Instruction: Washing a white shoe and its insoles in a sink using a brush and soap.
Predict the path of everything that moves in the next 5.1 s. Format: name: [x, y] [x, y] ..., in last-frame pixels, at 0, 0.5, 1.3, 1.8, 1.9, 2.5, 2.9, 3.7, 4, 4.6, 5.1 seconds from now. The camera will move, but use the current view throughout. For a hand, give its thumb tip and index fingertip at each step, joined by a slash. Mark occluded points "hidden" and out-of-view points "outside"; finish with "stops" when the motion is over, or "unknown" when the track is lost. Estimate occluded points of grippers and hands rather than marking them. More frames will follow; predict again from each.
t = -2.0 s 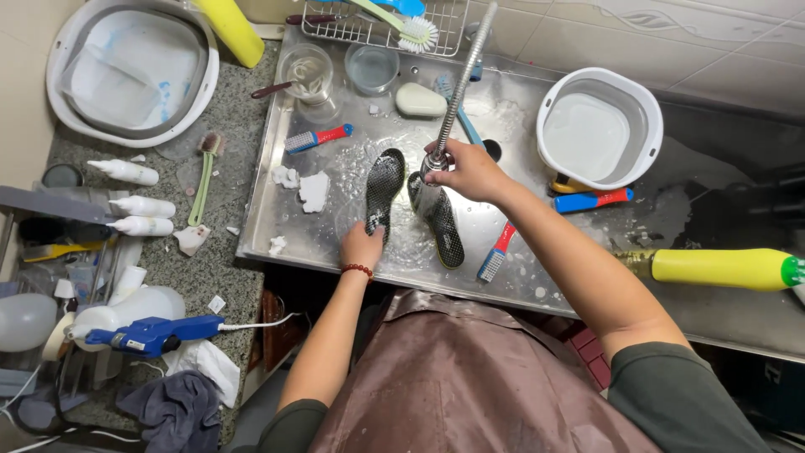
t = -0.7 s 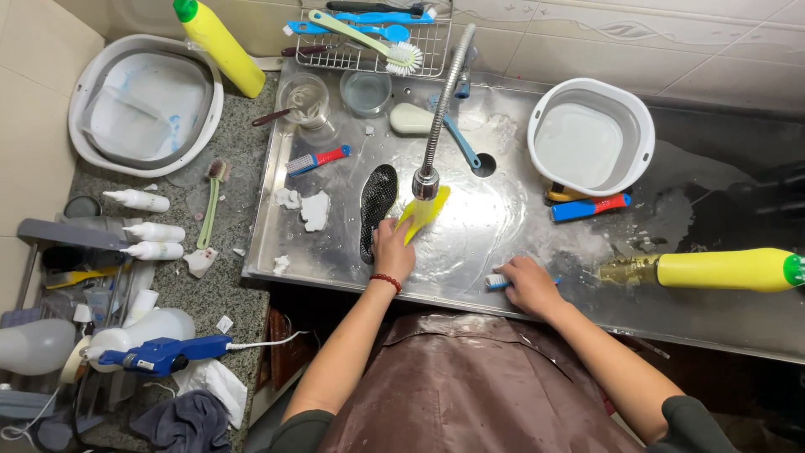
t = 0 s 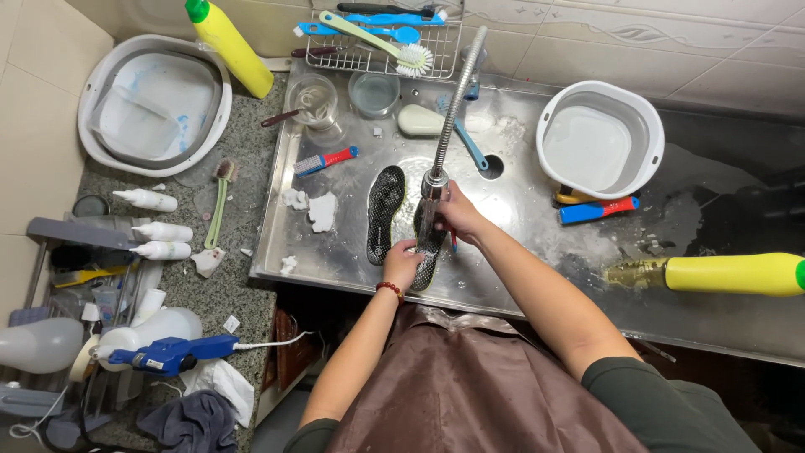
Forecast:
black insole with yellow underside: [426, 247] [417, 213] [427, 246] [430, 222] [435, 222] [438, 235] [441, 235] [441, 238] [451, 231] [456, 200] [457, 225]
blue and red scrub brush: [453, 233] [475, 194] [516, 124] [557, 151] [584, 166] [602, 148] [605, 140] [604, 141] [606, 137] [624, 166] [487, 239]
chrome tap lever: [472, 89] [472, 89] [473, 82] [492, 90] stops
left hand: [423, 254]/[418, 244] [419, 200]/[419, 205] [423, 208]/[425, 213] [482, 210]/[463, 222] [474, 210]/[459, 217] [420, 275]/[418, 249] [428, 282]/[421, 251] [432, 288]/[427, 259] [431, 279]/[432, 255] [432, 256]/[439, 229] [436, 271]/[429, 253]
right hand: [428, 204]/[428, 193] [419, 199]/[418, 204] [467, 131]/[466, 116] [538, 150]/[550, 143] [570, 159]/[577, 140] [603, 161]/[595, 143] [598, 156]/[587, 139] [610, 154]/[598, 137] [606, 153]/[599, 136] [618, 181]/[630, 162] [494, 246]/[492, 226]

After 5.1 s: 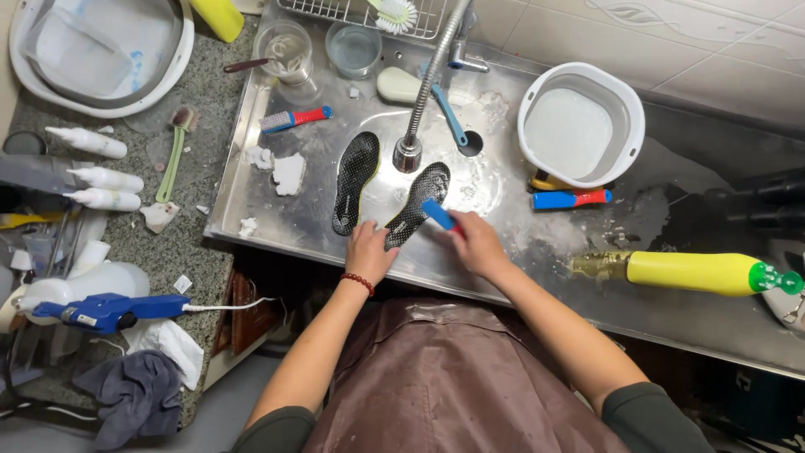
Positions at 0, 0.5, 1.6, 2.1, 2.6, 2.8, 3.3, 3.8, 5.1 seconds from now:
blue and red scrub brush: [447, 221] [441, 185] [427, 191] [438, 162] [429, 176] [433, 179] [426, 196] [428, 196] [417, 218]
left hand: [395, 251]/[390, 232] [391, 253]/[397, 244] [396, 239]/[401, 208] [396, 241]/[401, 209] [396, 236]/[399, 208] [399, 252]/[397, 240] [412, 265]/[396, 239] stops
right hand: [455, 230]/[455, 209] [434, 206]/[431, 189] [426, 208]/[422, 191] [431, 184]/[431, 168] [428, 191]/[423, 178] [427, 198]/[422, 184] [423, 220]/[415, 207] [426, 222]/[420, 209] [426, 224]/[416, 214]

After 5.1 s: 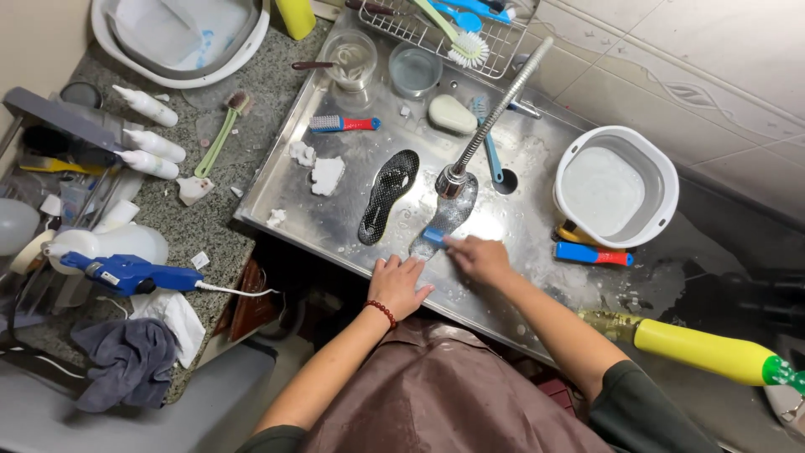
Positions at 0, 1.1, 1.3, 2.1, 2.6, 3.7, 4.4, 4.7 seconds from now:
black insole with yellow underside: [445, 219] [440, 222] [441, 220] [440, 219] [442, 232] [441, 240] [444, 248] [465, 241]
blue and red scrub brush: [444, 240] [448, 231] [436, 245] [473, 189] [469, 224] [463, 230] [493, 261] [523, 265]
left hand: [432, 288]/[422, 261] [436, 293]/[421, 263] [435, 292]/[420, 261] [435, 291]/[423, 257] [443, 262]/[445, 245] [459, 297]/[446, 246] [447, 227]/[461, 204] [433, 238]/[422, 224]
right hand: [452, 249]/[444, 236] [444, 250]/[440, 237] [441, 251]/[436, 238] [467, 197]/[465, 182] [468, 237]/[467, 223] [465, 243]/[463, 228] [492, 271]/[497, 256] [517, 273]/[525, 261]

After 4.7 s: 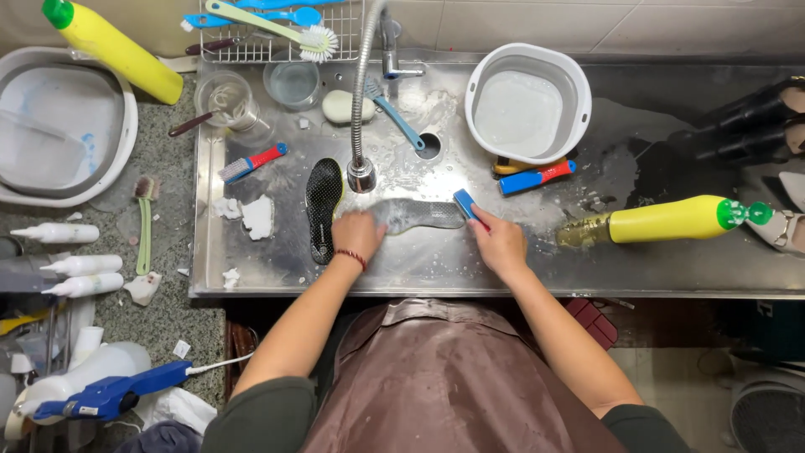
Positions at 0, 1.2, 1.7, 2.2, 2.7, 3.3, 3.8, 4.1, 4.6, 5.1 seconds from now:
black insole with yellow underside: [415, 215] [400, 211] stops
blue and red scrub brush: [472, 211] [437, 191] [419, 199] [409, 215] [439, 187] [461, 171] [447, 154] [455, 139] [469, 177] [408, 221]
left hand: [385, 227]/[369, 218] [408, 273]/[392, 243] stops
right hand: [469, 221]/[472, 206] [434, 209]/[432, 195] [422, 213]/[416, 200] [419, 221]/[413, 206] [439, 203]/[435, 190] [454, 182]/[463, 166] [446, 168]/[455, 165] [450, 154]/[460, 154] [463, 184]/[472, 168] [423, 216]/[421, 199]

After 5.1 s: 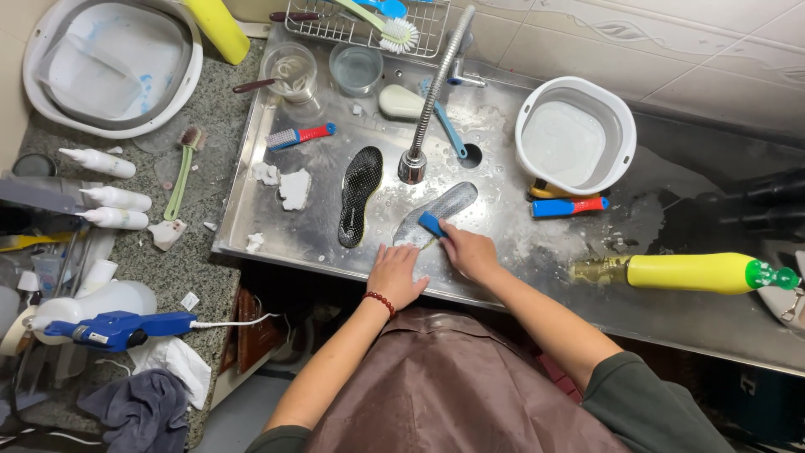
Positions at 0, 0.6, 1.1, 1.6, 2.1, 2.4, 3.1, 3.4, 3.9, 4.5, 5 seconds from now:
black insole with yellow underside: [433, 215] [433, 215] [435, 209] [431, 213] [432, 200] [428, 222] [420, 223] stops
blue and red scrub brush: [438, 230] [454, 226] [422, 221] [477, 185] [482, 204] [479, 216] [458, 199] [440, 206] [457, 205] [413, 233] [447, 210]
left hand: [427, 281]/[416, 250] [426, 279]/[413, 256] [434, 283]/[415, 261] [436, 285]/[415, 251] [409, 237]/[406, 231] [399, 240]/[391, 220] [432, 283]/[416, 245] stops
right hand: [455, 229]/[456, 213] [448, 246]/[443, 228] [426, 235]/[421, 219] [463, 204]/[465, 187] [483, 208]/[490, 193] [480, 223]/[487, 205] [448, 217]/[446, 200] [445, 217]/[444, 201] [453, 224]/[454, 206] [435, 229]/[432, 211] [446, 227]/[446, 209]

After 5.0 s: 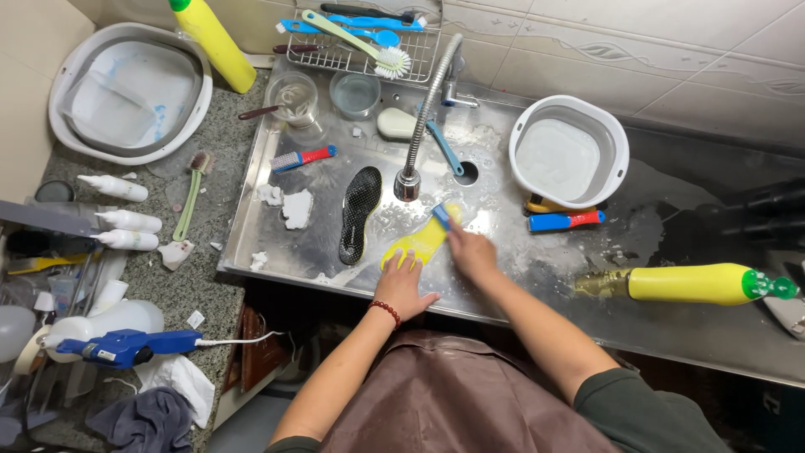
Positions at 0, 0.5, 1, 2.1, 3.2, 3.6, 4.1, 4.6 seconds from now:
black insole with yellow underside: [421, 239] [417, 247] [423, 229] [426, 241] [439, 243] stops
blue and red scrub brush: [447, 224] [458, 215] [495, 252] [416, 250] [429, 241] [434, 253] [473, 225] [466, 214]
left hand: [436, 298]/[418, 261] [456, 279]/[434, 241] [445, 269]/[446, 241] [429, 295]/[417, 290] [419, 287]/[418, 261] [426, 288]/[420, 261] stops
right hand: [447, 241]/[446, 223] [457, 226]/[466, 216] [490, 261]/[499, 246] [433, 246]/[420, 231] [440, 254]/[433, 238] [450, 259]/[443, 241] [473, 245]/[469, 229] [458, 231]/[454, 214]

